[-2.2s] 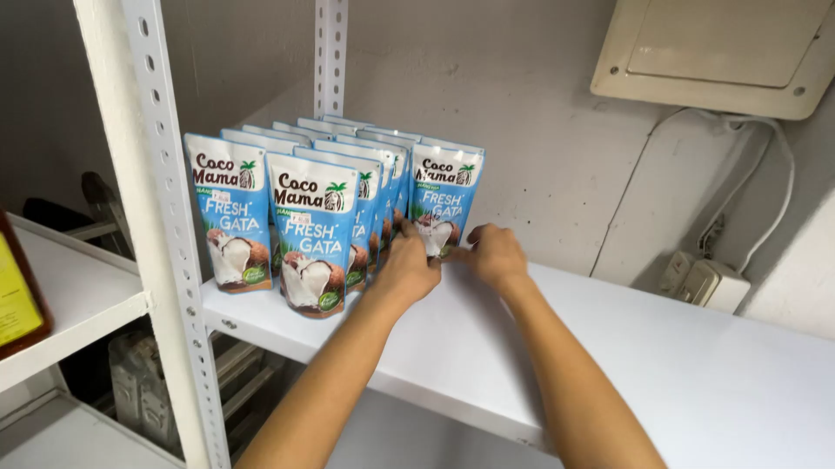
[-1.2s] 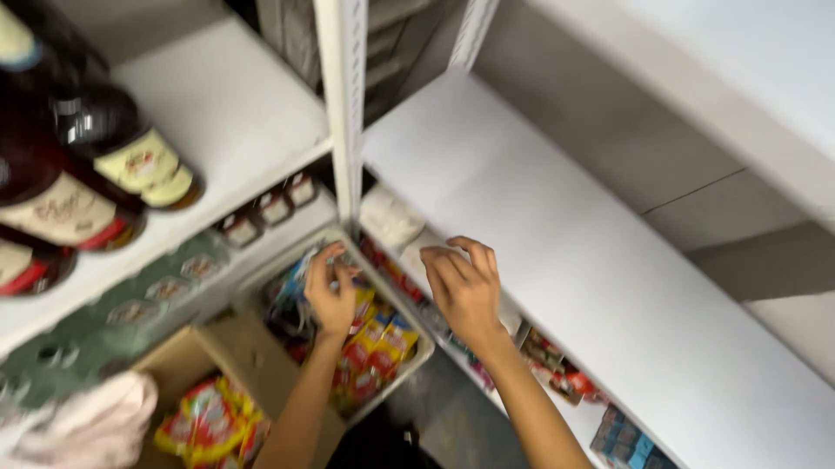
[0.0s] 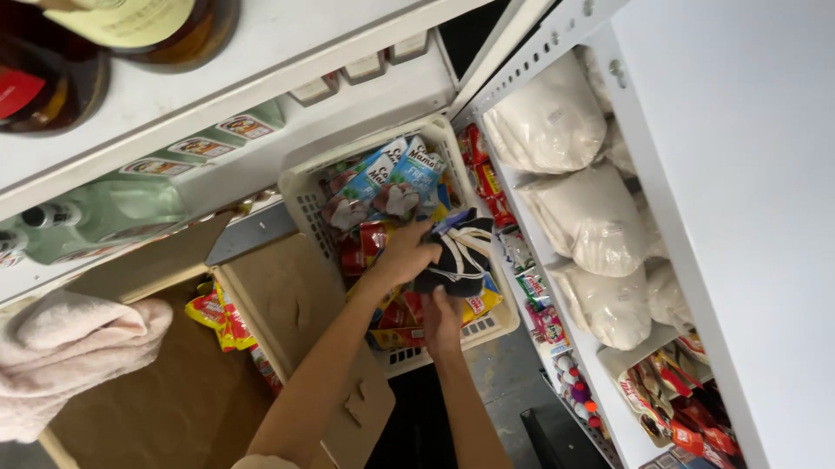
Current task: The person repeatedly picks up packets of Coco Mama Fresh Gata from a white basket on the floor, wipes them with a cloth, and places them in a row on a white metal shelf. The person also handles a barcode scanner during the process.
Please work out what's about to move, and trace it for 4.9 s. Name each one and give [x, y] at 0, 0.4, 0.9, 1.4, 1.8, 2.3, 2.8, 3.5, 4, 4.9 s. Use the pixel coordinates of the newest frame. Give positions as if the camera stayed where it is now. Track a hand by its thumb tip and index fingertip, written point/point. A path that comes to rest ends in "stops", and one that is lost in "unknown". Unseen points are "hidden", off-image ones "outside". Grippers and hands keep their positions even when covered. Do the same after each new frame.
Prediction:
blue Coco Mama Fresh Gata pouch: [411, 180] [411, 180] [438, 183] [444, 324] hidden hidden hidden hidden hidden hidden
black and purple patterned cloth: [457, 255] [470, 253] [474, 258] [501, 400] outside hidden hidden hidden hidden hidden
left hand: [434, 255]/[429, 234] [422, 198]/[409, 171] [434, 212]/[413, 186] [430, 296]/[434, 292] outside outside outside unknown
right hand: [437, 289]/[447, 270] [479, 264]/[491, 253] [486, 276]/[489, 266] [496, 361]/[539, 343] outside outside outside unknown

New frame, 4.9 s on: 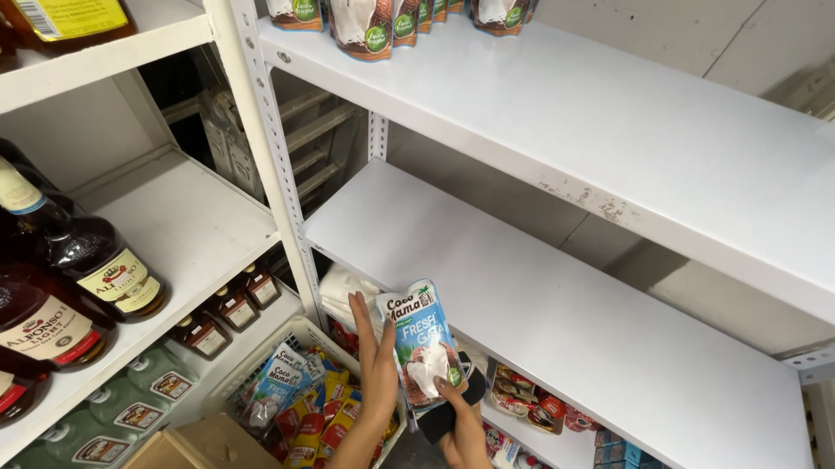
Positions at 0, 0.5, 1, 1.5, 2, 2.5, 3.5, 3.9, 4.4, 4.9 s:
blue Coco Mama Fresh Gata pouch: [421, 344] [395, 351] [402, 397] [374, 347] [317, 354] [300, 367] [421, 362] [441, 358] [474, 252] [517, 10]
black and purple patterned cloth: [450, 406] [416, 399] [423, 334] [336, 422] [347, 441] [305, 424] [305, 424] hidden hidden hidden
left hand: [388, 318]/[357, 292] [378, 337]/[391, 329] [392, 364]/[419, 371] [350, 352]/[388, 344] [289, 347]/[324, 315] [303, 353]/[263, 325] [421, 317]/[422, 295] [447, 300]/[448, 267] [492, 177]/[490, 120] outside
right hand: [441, 381]/[445, 359] [415, 427]/[430, 394] [420, 359]/[430, 318] [346, 458]/[338, 424] [371, 464]/[358, 437] [355, 395]/[354, 367] [432, 415]/[429, 386] [438, 411]/[442, 370] [463, 298]/[462, 278] [496, 87]/[493, 79]

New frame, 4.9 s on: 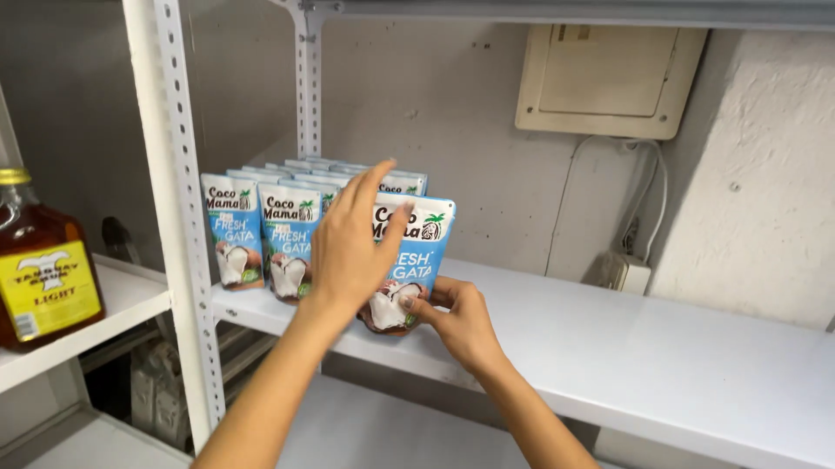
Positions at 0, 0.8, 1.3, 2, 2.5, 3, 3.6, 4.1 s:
blue Coco Mama Fresh Gata pouch: [406, 263] [408, 212] [412, 216] [413, 216] [411, 209] [414, 213] stops
left hand: [408, 208]/[390, 171] [422, 276]/[382, 231] [420, 271]/[387, 235] [421, 271]/[405, 255] [425, 279]/[396, 251] [426, 285]/[400, 263] [413, 258]/[406, 250] [291, 452]/[289, 432]
right hand: [406, 300]/[404, 293] [412, 241]/[414, 238] [422, 259]/[417, 241] [420, 260]/[427, 247] [422, 261]/[430, 255] [431, 260]/[433, 254] [429, 261]/[442, 250] [349, 452]/[342, 442]

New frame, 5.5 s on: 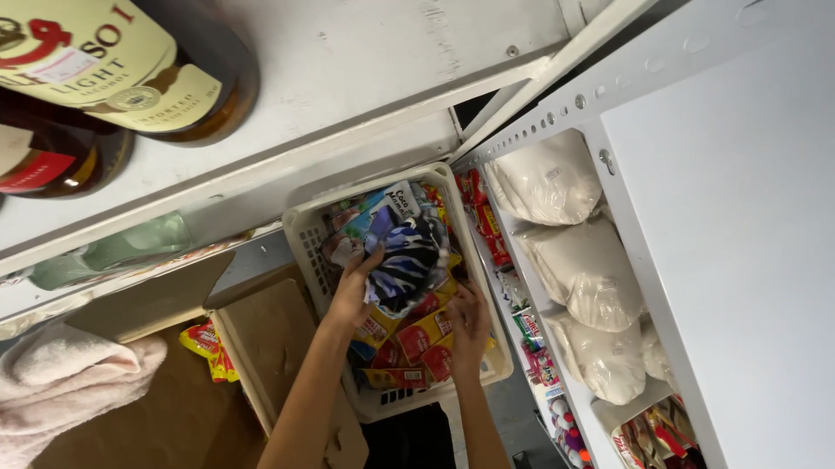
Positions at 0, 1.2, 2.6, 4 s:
blue Coco Mama Fresh Gata pouch: [372, 215] [378, 226] outside [518, 463]
black and purple patterned cloth: [404, 263] [460, 346] hidden outside
left hand: [380, 250]/[361, 251] [377, 285]/[365, 270] outside outside
right hand: [456, 305]/[472, 285] [478, 358]/[477, 341] outside outside

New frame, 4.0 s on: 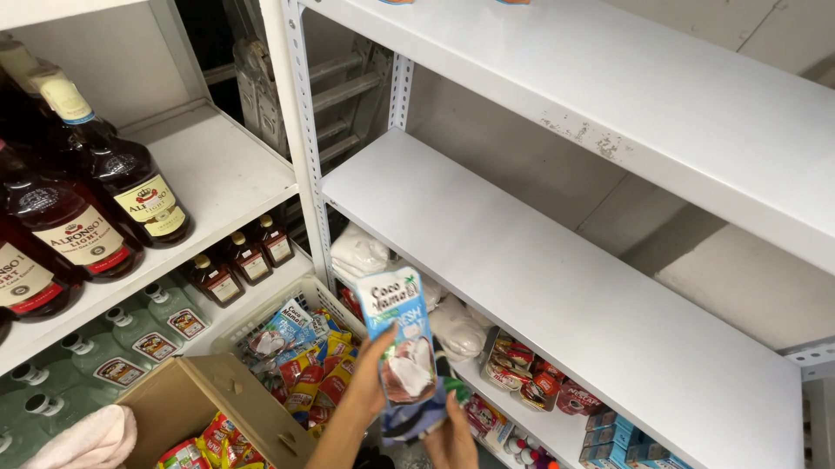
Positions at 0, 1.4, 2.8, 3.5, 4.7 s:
blue Coco Mama Fresh Gata pouch: [398, 336] [399, 406] [297, 375] [292, 385] [413, 326]
black and purple patterned cloth: [420, 408] [416, 343] [386, 414] [263, 343] [263, 343]
left hand: [393, 329]/[408, 325] [376, 352]/[412, 355] [273, 359]/[302, 334] [300, 363]/[252, 348] [400, 372]/[404, 332]
right hand: [450, 393]/[434, 380] [412, 373]/[424, 323] [374, 429]/[370, 396] [335, 399]/[322, 392] [420, 374]/[408, 354]

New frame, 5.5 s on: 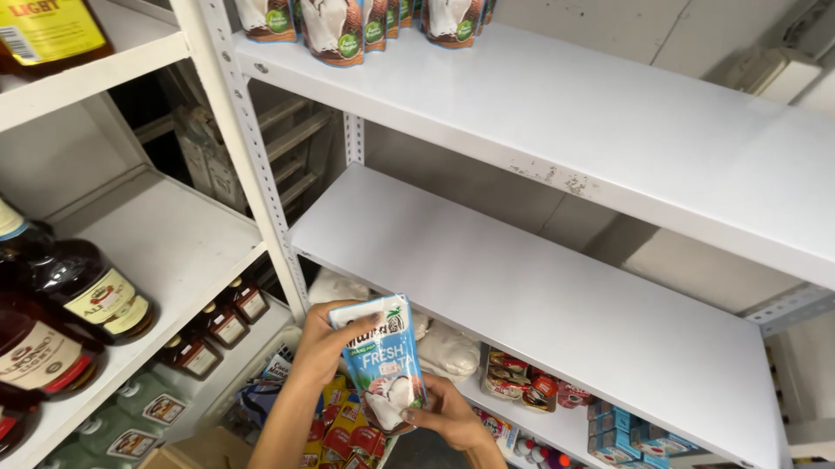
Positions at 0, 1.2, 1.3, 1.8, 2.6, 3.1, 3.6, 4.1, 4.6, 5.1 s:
blue Coco Mama Fresh Gata pouch: [382, 362] [414, 178] [442, 93] outside outside outside outside outside stops
left hand: [376, 323]/[378, 314] [431, 108]/[428, 79] [433, 11]/outside [440, 63]/[414, 7] [442, 70]/[403, 24] [440, 59]/[413, 18] [445, 54]/[415, 13] [452, 65]/[413, 7] [454, 76]/[415, 12] [456, 75]/[417, 9]
right hand: [406, 416]/[397, 385] [415, 236]/[422, 202] [436, 167]/[444, 134] [449, 31]/outside [443, 39]/[451, 15] [450, 53]/[463, 37] [455, 59]/[463, 36] [454, 56]/[468, 44] [458, 53]/[469, 40] [460, 52]/[476, 38]

